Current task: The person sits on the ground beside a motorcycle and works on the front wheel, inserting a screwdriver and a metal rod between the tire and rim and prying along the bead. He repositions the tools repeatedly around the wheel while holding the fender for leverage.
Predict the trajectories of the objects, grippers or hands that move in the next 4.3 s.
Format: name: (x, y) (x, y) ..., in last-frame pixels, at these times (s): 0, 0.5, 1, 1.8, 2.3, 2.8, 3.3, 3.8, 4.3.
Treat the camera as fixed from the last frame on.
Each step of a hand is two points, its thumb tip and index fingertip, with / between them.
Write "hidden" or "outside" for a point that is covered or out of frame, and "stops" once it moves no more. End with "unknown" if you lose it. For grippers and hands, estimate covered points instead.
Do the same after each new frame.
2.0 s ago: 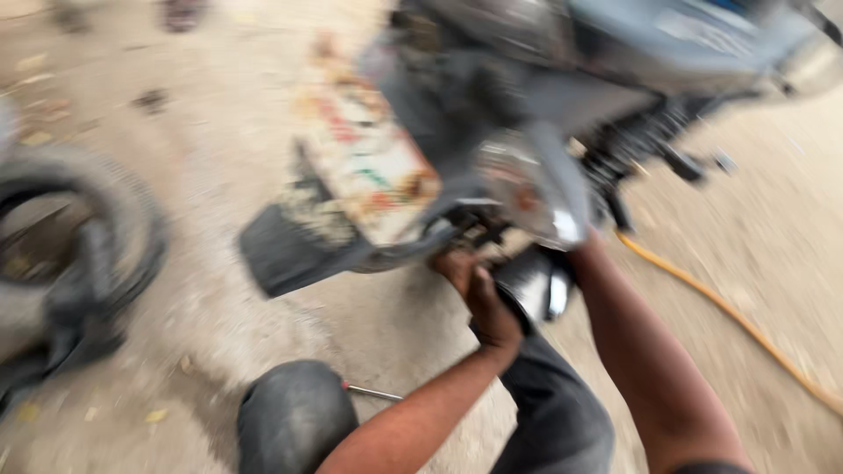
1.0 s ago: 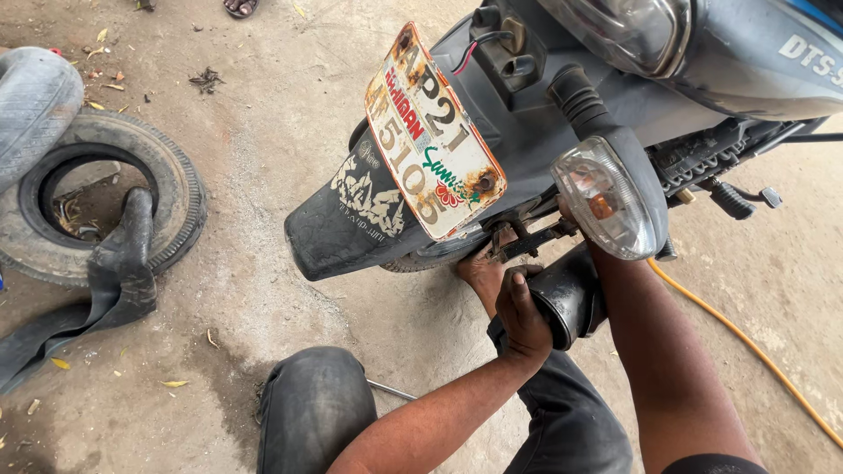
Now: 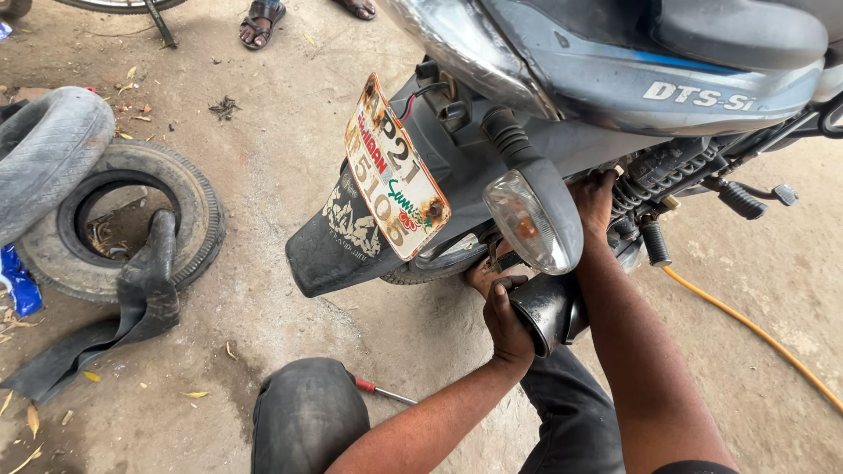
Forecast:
red-handled screwdriver: (385, 392) (385, 392) (385, 392) (396, 397) (392, 402) (393, 401) (434, 380) (449, 346) (430, 347)
motorcycle wheel with tire: (487, 237) (496, 235) (506, 227) (510, 224) (500, 230) (496, 250) stops
left hand: (494, 286)/(525, 282) (495, 286)/(520, 284) (477, 344)/(468, 339) (435, 411)/(434, 399) (428, 407)/(430, 400) (399, 396)/(396, 392) (440, 350)/(432, 357) (460, 282)/(451, 296) (417, 339)/(423, 320)
right hand: (564, 197)/(579, 172) (568, 190)/(575, 195) (556, 193)/(566, 208) (562, 192)/(567, 210) (551, 203)/(558, 202) (595, 335)/(591, 335) (424, 456)/(434, 417) (441, 413)/(460, 373) (375, 369)/(388, 360)

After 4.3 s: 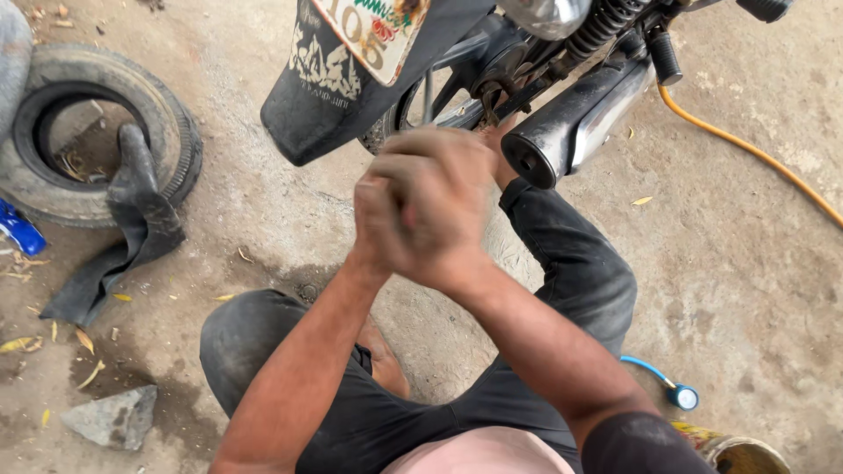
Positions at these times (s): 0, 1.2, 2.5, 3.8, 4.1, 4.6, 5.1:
red-handled screwdriver: (421, 138) (411, 121) (352, 113) (388, 162) (364, 189) (395, 153) (440, 169)
left hand: (414, 173)/(417, 155) (381, 186)/(392, 171) (377, 109)/(378, 99) (419, 155)/(408, 137) (385, 157)/(380, 138) (391, 180)/(386, 183) (448, 202)/(454, 207)
right hand: (369, 183)/(381, 171) (321, 216)/(328, 201) (235, 111)/(261, 105) (273, 252)/(256, 218) (368, 202)/(367, 178) (606, 142)/(562, 150) (609, 132)/(552, 120)

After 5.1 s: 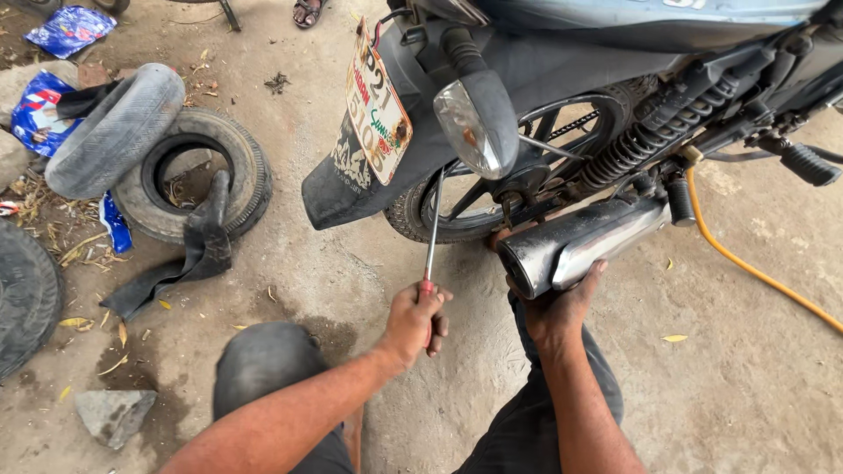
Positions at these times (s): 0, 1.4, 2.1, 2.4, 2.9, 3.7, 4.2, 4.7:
red-handled screwdriver: (429, 263) (471, 231) (484, 236) (406, 233) (374, 239) (373, 260) (349, 228) (356, 225)
left hand: (442, 294)/(449, 300) (509, 243)/(498, 242) (501, 247)/(498, 246) (400, 254)/(398, 256) (342, 256)/(329, 263) (340, 289)/(351, 280) (342, 225)/(348, 232) (346, 224)/(356, 229)
right hand: (609, 265)/(563, 241) (601, 285)/(560, 290) (602, 281)/(556, 280) (603, 282)/(558, 282) (593, 287)/(549, 295) (535, 292)/(517, 299) (240, 323)/(249, 306) (251, 239)/(259, 244)

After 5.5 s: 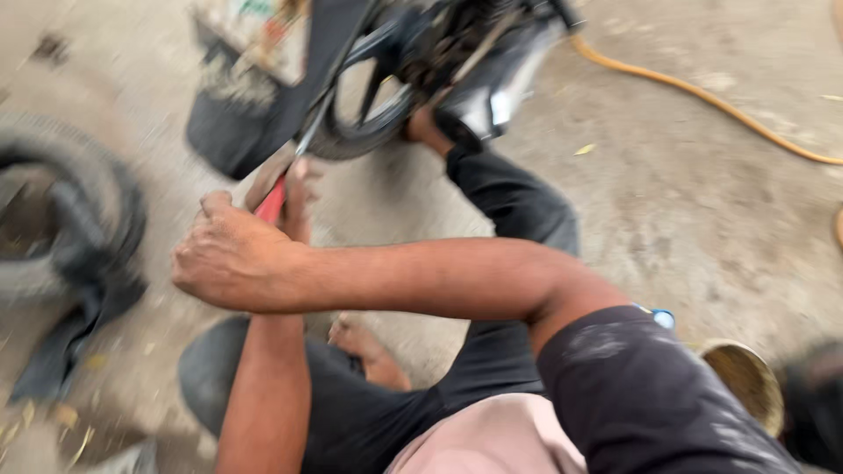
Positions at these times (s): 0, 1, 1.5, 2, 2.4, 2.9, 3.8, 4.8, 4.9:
red-handled screwdriver: (292, 161) (316, 177) (272, 164) (357, 195) (377, 191) (372, 173) (347, 173) (272, 157) (264, 154)
left hand: (299, 163)/(304, 162) (328, 194)/(310, 166) (217, 183)/(273, 183) (392, 219)/(396, 227) (411, 211)/(412, 225) (394, 198)/(399, 209) (383, 210)/(369, 185) (285, 140)/(298, 132) (291, 139)/(300, 130)
right hand: (198, 281)/(210, 280) (261, 260)/(259, 248) (457, 186)/(451, 181) (543, 125)/(492, 139) (531, 150)/(523, 164) (380, 270)/(379, 236) (370, 247)/(374, 219) (85, 318)/(82, 298) (171, 223)/(188, 221)

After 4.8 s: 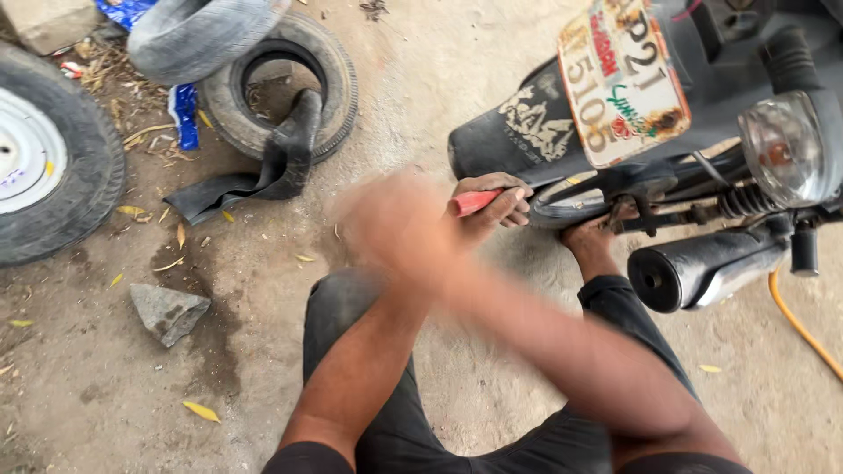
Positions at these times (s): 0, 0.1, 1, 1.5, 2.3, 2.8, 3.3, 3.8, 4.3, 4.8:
red-handled screwdriver: (494, 196) (498, 193) (508, 237) (512, 235) (503, 229) (491, 254) (533, 261) (544, 217) (492, 210) (472, 223)
left hand: (516, 194)/(526, 193) (518, 195)/(526, 192) (529, 232)/(531, 221) (538, 238)/(538, 225) (496, 262)/(499, 270) (500, 301)/(501, 314) (571, 309)/(571, 315) (626, 241)/(623, 250) (535, 238)/(519, 243) (444, 227)/(432, 222)
right hand: (349, 228)/(357, 213) (405, 192)/(414, 199) (380, 355)/(382, 328) (404, 344)/(408, 318) (596, 314)/(593, 299) (623, 326)/(623, 309) (630, 321)/(624, 316) (627, 336)/(629, 327) (615, 329)/(620, 331) (605, 333)/(606, 333)

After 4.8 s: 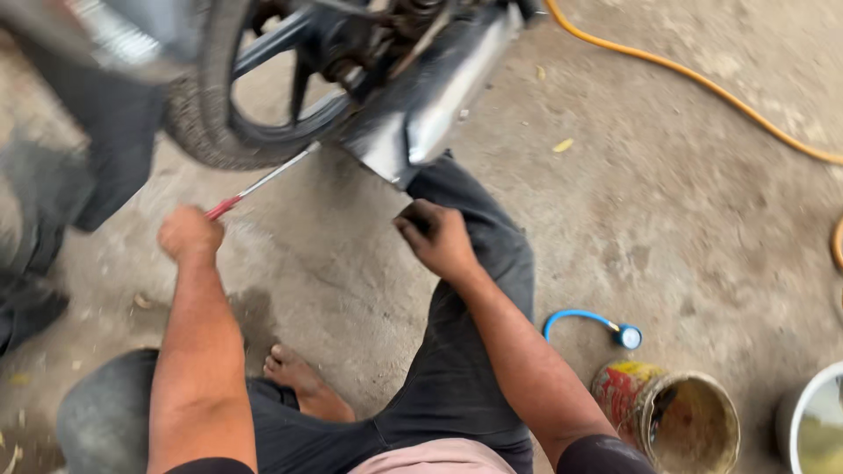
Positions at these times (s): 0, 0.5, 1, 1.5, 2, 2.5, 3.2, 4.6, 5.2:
red-handled screwdriver: (253, 188) (273, 245) stops
metal tire lever rod: (345, 7) (345, 7) (326, 26) (329, 10) outside outside outside (246, 213) (247, 195)
motorcycle wheel with tire: (323, 39) (323, 39) (316, 45) (324, 54) (315, 54) (307, 25) (307, 22) (272, 63) (272, 63)
left hand: (221, 219)/(205, 224) (277, 241)/(262, 229) (237, 146)/(197, 106) (231, 133)/(204, 96) (237, 145)/(202, 109) (235, 148)/(198, 113) (241, 149)/(193, 104) (250, 226)/(217, 162) (251, 186)/(236, 151)
right hand: (399, 223)/(403, 220) (367, 187)/(371, 191) outside outside outside outside outside (232, 283)/(227, 268) (238, 292)/(208, 265)

